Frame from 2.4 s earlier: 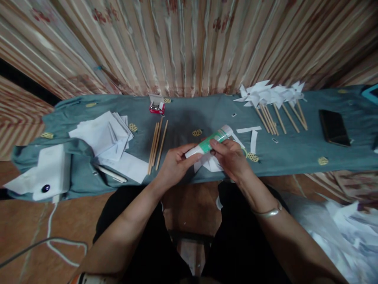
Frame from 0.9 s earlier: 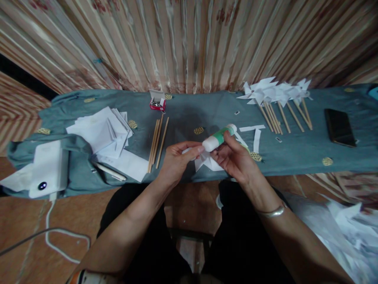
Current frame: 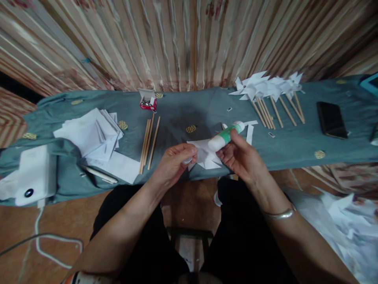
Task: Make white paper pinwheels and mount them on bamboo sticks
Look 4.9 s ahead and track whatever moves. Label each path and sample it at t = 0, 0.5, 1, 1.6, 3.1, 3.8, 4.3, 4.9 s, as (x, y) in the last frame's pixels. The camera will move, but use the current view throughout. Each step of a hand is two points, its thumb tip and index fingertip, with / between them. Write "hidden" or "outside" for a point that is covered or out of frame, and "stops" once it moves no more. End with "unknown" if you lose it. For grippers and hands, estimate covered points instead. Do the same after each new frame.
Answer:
green and white glue stick: (226, 136) (228, 136) (235, 137) (239, 137) (211, 144) stops
left hand: (201, 150)/(196, 156) (202, 151)/(199, 156) (204, 150)/(205, 155) (204, 153)/(205, 157) (194, 162)/(201, 163) stops
right hand: (231, 129)/(226, 133) (233, 128)/(229, 134) (238, 130)/(237, 134) (240, 130)/(239, 134) (202, 150)/(209, 148) (201, 155)/(205, 150) stops

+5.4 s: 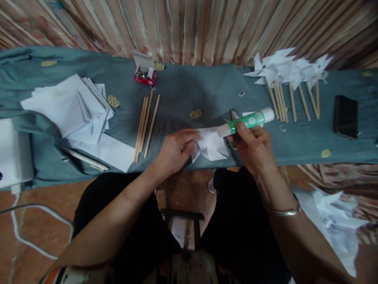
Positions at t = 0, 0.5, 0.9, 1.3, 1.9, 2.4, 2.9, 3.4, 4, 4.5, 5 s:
green and white glue stick: (246, 122) (230, 126) (221, 131) (215, 134) (195, 125) (186, 128) (181, 131) stops
white glue stick cap: hidden (192, 141) (192, 143) (195, 141) hidden hidden (166, 138) stops
left hand: (194, 141)/(202, 141) (197, 138)/(203, 128) (194, 137)/(203, 124) (196, 140)/(205, 124) (193, 133)/(191, 123) (193, 146)/(196, 135) (207, 162)/(214, 154) stops
right hand: (237, 122)/(236, 126) (232, 126)/(228, 128) (221, 134)/(217, 131) (210, 140)/(208, 140) (209, 127)/(210, 125) (206, 160)/(209, 155) (215, 159)/(214, 162) (217, 157)/(216, 161) (214, 157)/(215, 159) (215, 157)/(215, 156) (218, 156)/(209, 153)

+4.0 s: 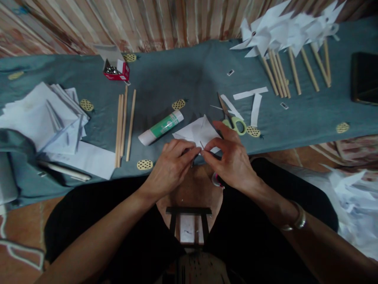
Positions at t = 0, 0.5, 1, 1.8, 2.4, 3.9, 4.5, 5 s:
partly folded white paper pinwheel: (198, 137) (197, 138) (196, 138) (198, 142) (189, 145) (189, 144) stops
left hand: (194, 159)/(202, 151) (194, 158)/(201, 150) (194, 158)/(200, 150) (191, 160)/(199, 150) (182, 158)/(193, 155) (183, 160)/(192, 155) (183, 158)/(194, 147) (184, 158)/(193, 147)
right hand: (204, 152)/(205, 154) (205, 151)/(205, 150) (206, 150)/(197, 148) (221, 143)/(209, 131) (208, 152)/(202, 154) (199, 145)/(197, 152) stops

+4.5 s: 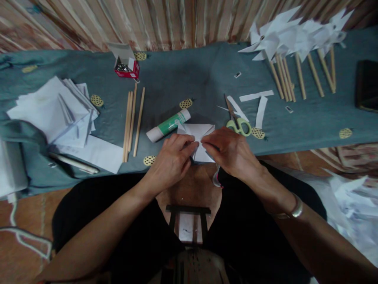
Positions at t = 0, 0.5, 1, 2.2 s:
left hand: (188, 155)/(199, 146) (190, 155)/(199, 146) (187, 155)/(198, 143) (197, 163)/(191, 164)
right hand: (203, 143)/(203, 149) (206, 145)/(202, 148) (204, 133)/(205, 122) (214, 127)/(204, 119)

